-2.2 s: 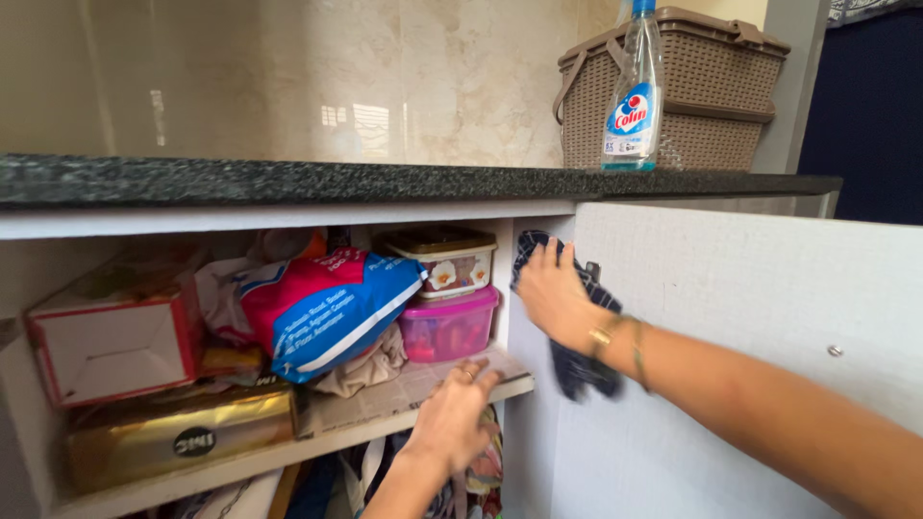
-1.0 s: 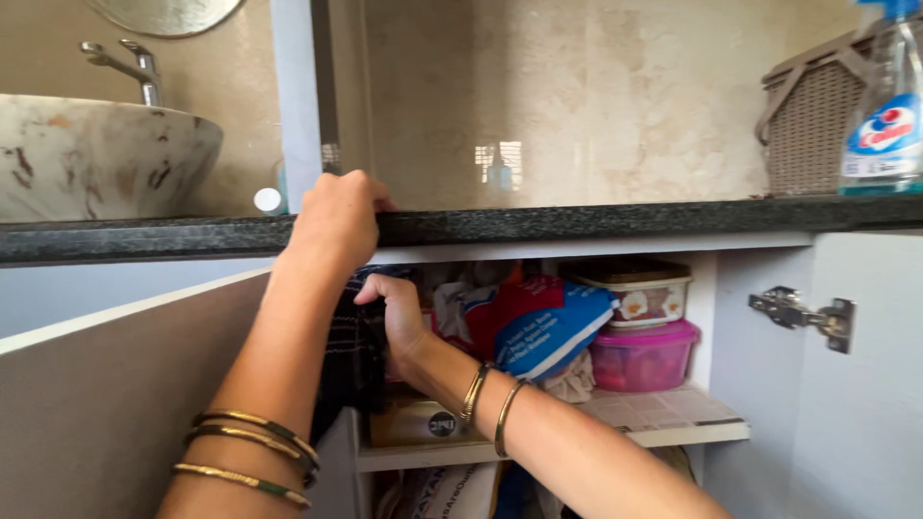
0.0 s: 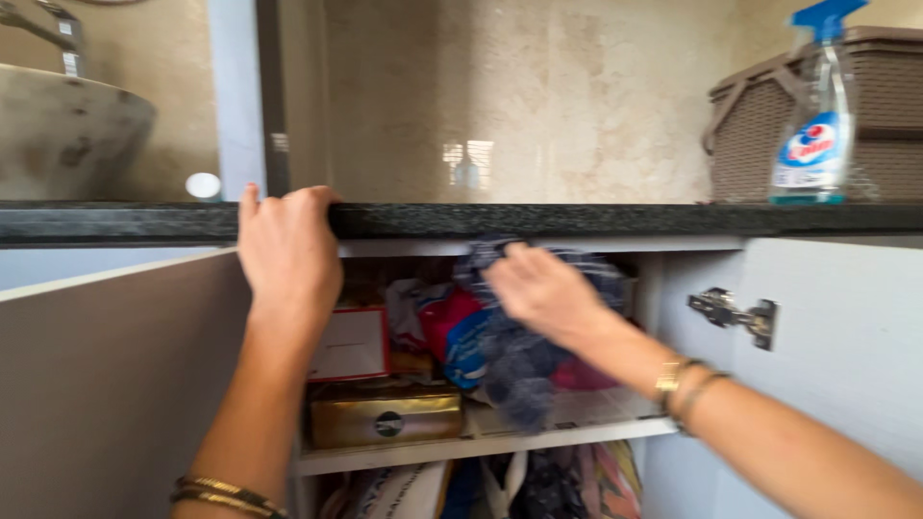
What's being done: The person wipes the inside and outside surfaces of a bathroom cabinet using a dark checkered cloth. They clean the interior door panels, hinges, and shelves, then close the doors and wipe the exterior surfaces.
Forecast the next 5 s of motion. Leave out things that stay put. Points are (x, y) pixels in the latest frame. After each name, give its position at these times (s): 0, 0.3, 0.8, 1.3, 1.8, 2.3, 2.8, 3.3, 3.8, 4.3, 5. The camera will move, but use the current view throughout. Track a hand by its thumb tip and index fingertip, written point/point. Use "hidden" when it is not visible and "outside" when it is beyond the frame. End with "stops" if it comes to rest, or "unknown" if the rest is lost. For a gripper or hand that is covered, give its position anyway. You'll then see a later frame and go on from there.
dark checkered cloth: (522, 334) (753, 313) (739, 402) (760, 379) (751, 421) (705, 409) (758, 514) outside outside outside (854, 509)
left hand: (305, 213)/(335, 199) (310, 225)/(342, 205) (337, 247)/(359, 204) (620, 402)/(624, 345) (671, 466)/(646, 374) (694, 500)/(673, 405) outside/(665, 454) outside/(722, 484) outside/(739, 486) outside/(692, 503) (694, 506)/(691, 495)
right hand: (517, 283)/(510, 276) (720, 292)/(703, 258) (705, 338)/(717, 326) (718, 322)/(710, 293) (731, 397)/(721, 353) (686, 382)/(676, 344) (729, 481)/(730, 476) (836, 441)/(837, 432) (785, 437)/(797, 392) (742, 518)/(727, 481) (837, 451)/(840, 428)

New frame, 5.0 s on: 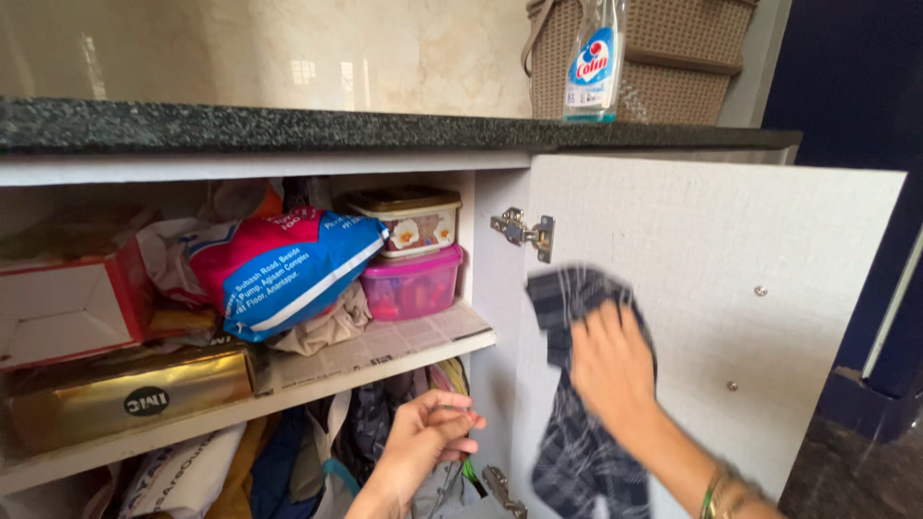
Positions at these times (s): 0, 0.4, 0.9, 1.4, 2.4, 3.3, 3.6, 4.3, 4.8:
dark checkered cloth: (584, 392) (544, 307) (574, 301) (681, 304) outside (659, 503) (807, 335) (799, 360) (704, 458)
left hand: (464, 417)/(467, 407) (486, 399)/(487, 390) (518, 365)/(519, 359) (610, 347)/(602, 333) outside/(831, 502) (602, 401)/(603, 399) (651, 375)/(652, 371) (592, 394)/(599, 399) (560, 399)/(572, 409)
right hand: (577, 347)/(581, 326) (508, 240)/(520, 204) (554, 183)/(573, 164) (678, 208)/(716, 180) outside (700, 460)/(729, 446) (781, 285)/(843, 206) (821, 290)/(787, 250) (708, 475)/(676, 424)

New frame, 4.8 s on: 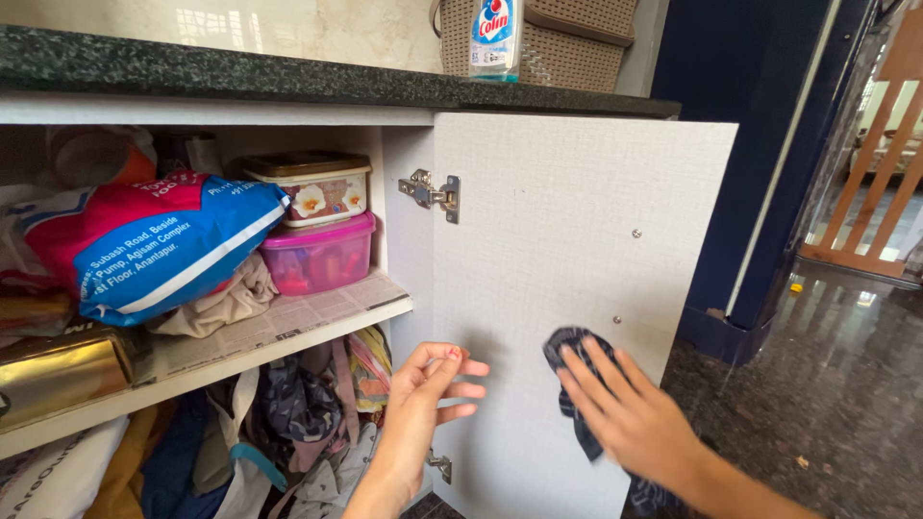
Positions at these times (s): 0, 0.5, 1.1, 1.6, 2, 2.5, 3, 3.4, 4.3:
dark checkered cloth: (584, 389) (522, 324) (512, 272) (509, 441) (472, 395) (448, 335) (435, 337) (396, 444) (423, 329)
left hand: (453, 351)/(466, 359) (429, 357)/(440, 359) (410, 385)/(400, 353) (371, 410)/(364, 387) (360, 428)/(360, 407) (325, 443)/(329, 418) (318, 449)/(321, 424) (384, 421)/(380, 397) (426, 276)/(415, 262)
right hand: (588, 404)/(561, 362) (466, 256)/(454, 204) (494, 199)/(478, 142) (461, 402)/(439, 374) (438, 344)/(425, 305) (435, 294)/(423, 261) (422, 291)/(411, 264) (411, 421)/(402, 394) (580, 324)/(678, 307)

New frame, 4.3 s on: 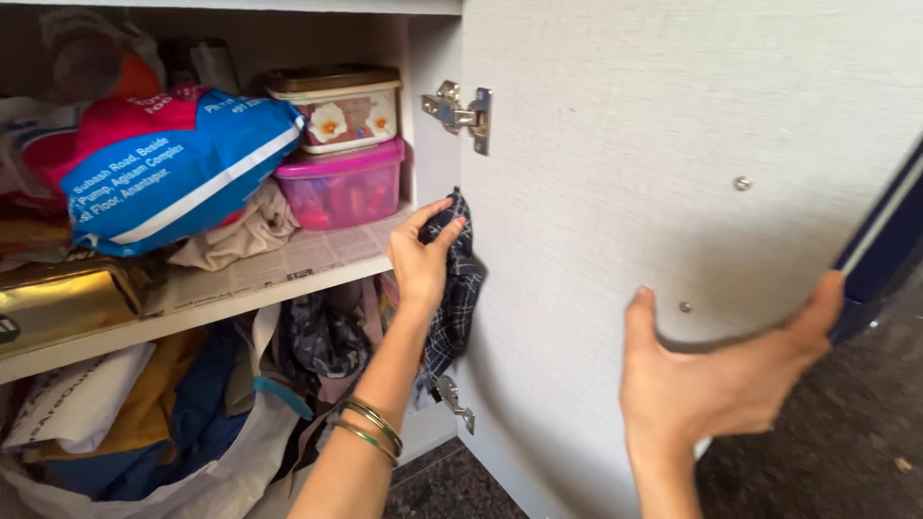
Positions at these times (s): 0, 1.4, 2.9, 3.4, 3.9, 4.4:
dark checkered cloth: (453, 288) (463, 303) (460, 328) (513, 276) (487, 395) (543, 272)
white cabinet door: (649, 252) (627, 237) (629, 246) (642, 250) (643, 260) (672, 288)
left hand: (461, 225)/(448, 207) (452, 231)/(450, 216) (453, 303)/(457, 282) (472, 148)/(462, 158) (494, 323)/(459, 296) (644, 240)/(568, 180)
right hand: (657, 306)/(831, 301) (513, 23)/(545, 14) (522, 24)/(561, 3) (503, 18)/(549, 18) (505, 44)/outside outside

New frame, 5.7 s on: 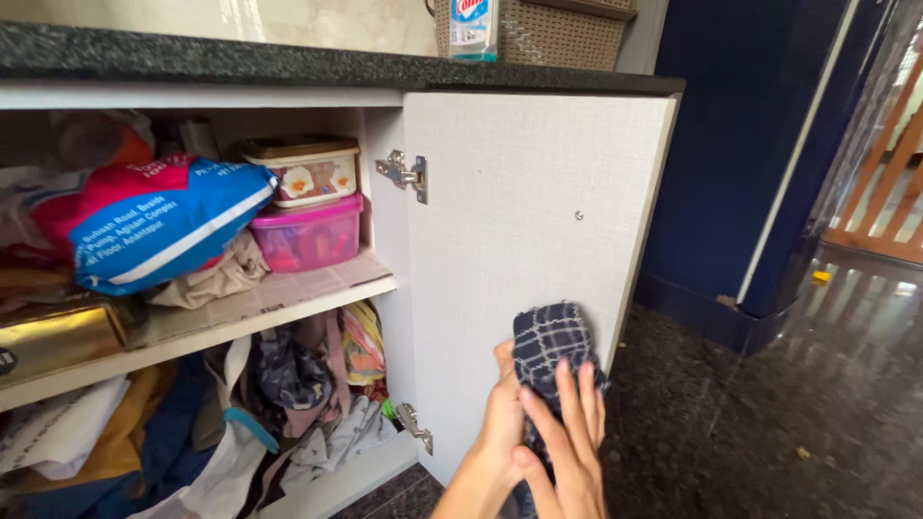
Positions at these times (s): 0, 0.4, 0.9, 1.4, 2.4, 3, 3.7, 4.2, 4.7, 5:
dark checkered cloth: (554, 368) (642, 234) (539, 440) (562, 342) (484, 463) (439, 363) (400, 360) (400, 430) (444, 488) (455, 417)
white cabinet door: (519, 281) (500, 290) (538, 304) stops
left hand: (524, 345)/(538, 338) (520, 310)/(516, 270) (460, 390)/(472, 383) (442, 408)/(437, 399) (357, 436)/(381, 430) (333, 438)/(362, 444) (305, 440)/(335, 448) (291, 464)/(319, 474) (292, 465)/(321, 473) (301, 467)/(331, 475)
right hand: (522, 445)/(543, 386) (559, 251)/(566, 219) (527, 477)/(504, 446) (501, 331)/(494, 301) (442, 461)/(430, 442) (396, 349)/(388, 329) (370, 346)/(354, 323) (365, 421)/(374, 395) (409, 491)/(401, 464) (441, 410)/(429, 377)

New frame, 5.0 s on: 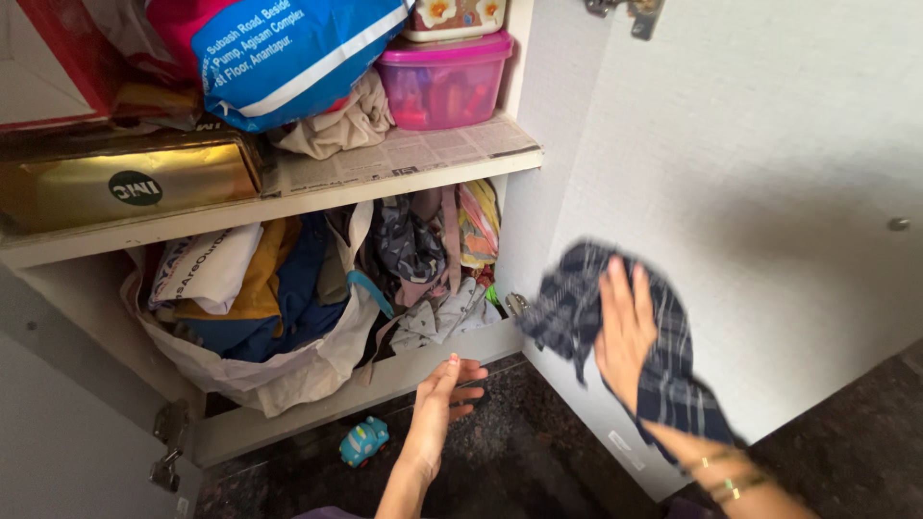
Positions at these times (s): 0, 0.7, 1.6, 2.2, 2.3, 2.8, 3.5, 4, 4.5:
dark checkered cloth: (627, 339) (586, 458) (543, 432) (573, 447) (588, 440) (635, 284) (560, 327) (524, 326) (578, 401)
left hand: (450, 356)/(477, 369) (447, 394)/(469, 400) (510, 413)/(479, 391) (540, 387)/(542, 387) (568, 390)/(573, 385) (538, 378)/(549, 379) (476, 381)/(491, 385) (454, 377)/(469, 386) (469, 388)/(484, 398)
right hand: (608, 326)/(601, 284) (542, 440)/(552, 418) (578, 445)/(587, 389) (565, 466)/(589, 393) (569, 463)/(596, 401) (634, 283)/(611, 231) (566, 331)/(529, 291) (509, 335)/(497, 311) (576, 417)/(560, 388)

